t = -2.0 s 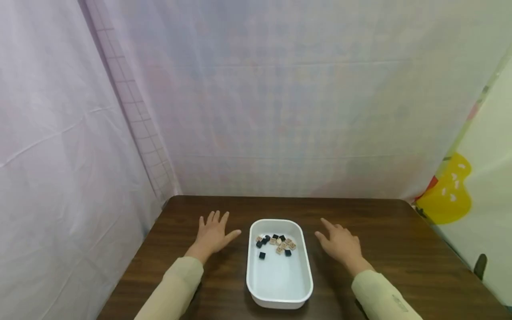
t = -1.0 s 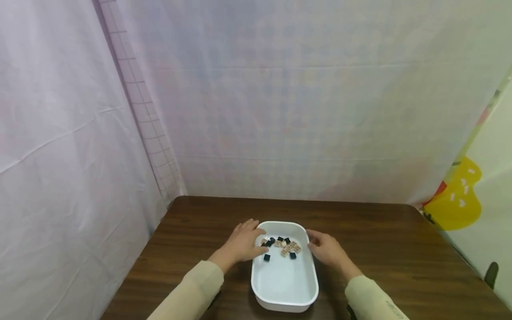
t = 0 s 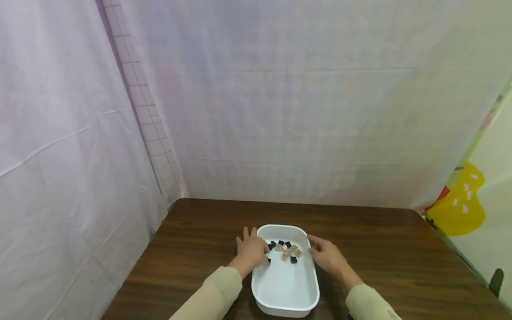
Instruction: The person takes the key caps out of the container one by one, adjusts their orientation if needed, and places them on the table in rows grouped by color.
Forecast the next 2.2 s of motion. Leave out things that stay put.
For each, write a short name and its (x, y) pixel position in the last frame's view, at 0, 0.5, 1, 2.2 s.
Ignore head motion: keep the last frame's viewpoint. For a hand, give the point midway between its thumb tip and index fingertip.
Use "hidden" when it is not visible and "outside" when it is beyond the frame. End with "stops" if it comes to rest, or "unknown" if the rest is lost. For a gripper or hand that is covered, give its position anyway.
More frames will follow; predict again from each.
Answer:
black key cap: (269, 261) (268, 263) (270, 260) (232, 244)
left hand: (275, 256) (278, 254) (278, 258) (241, 243)

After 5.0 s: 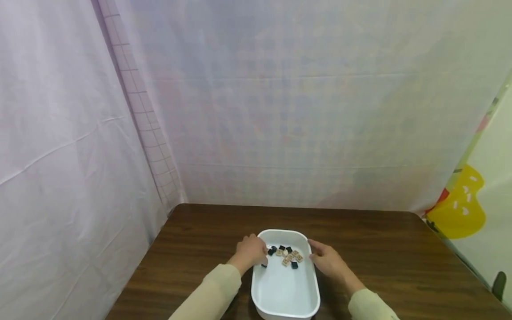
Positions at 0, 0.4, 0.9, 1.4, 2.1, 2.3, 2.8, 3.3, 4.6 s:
black key cap: (264, 264) (265, 262) (267, 260) (266, 237) (237, 232) (227, 240) (230, 253) stops
left hand: (273, 256) (270, 257) (272, 257) (273, 236) (248, 230) (237, 238) (236, 250) (238, 250) (250, 235)

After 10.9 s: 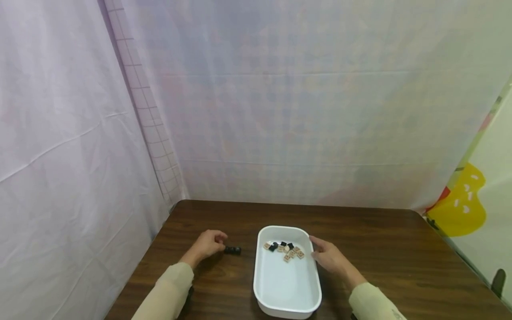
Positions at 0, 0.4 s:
left hand: (234, 241) (249, 232)

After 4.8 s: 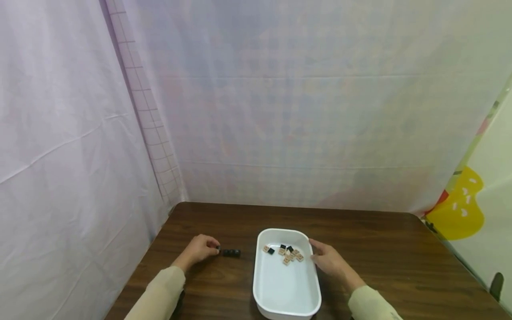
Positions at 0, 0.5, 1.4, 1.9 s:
left hand: (227, 247) (228, 250) (239, 238) (259, 232)

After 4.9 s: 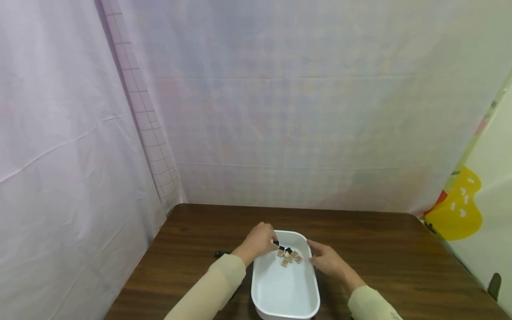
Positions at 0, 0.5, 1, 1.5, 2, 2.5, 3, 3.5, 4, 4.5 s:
black key cap: (276, 243) (276, 240) (276, 242) (265, 266) (265, 266) (265, 266) (268, 265) (270, 260) (271, 256) (255, 233)
left hand: (284, 243) (284, 239) (283, 240) (283, 244) (280, 255) (274, 257) (272, 256) (277, 255) (275, 253) (266, 232)

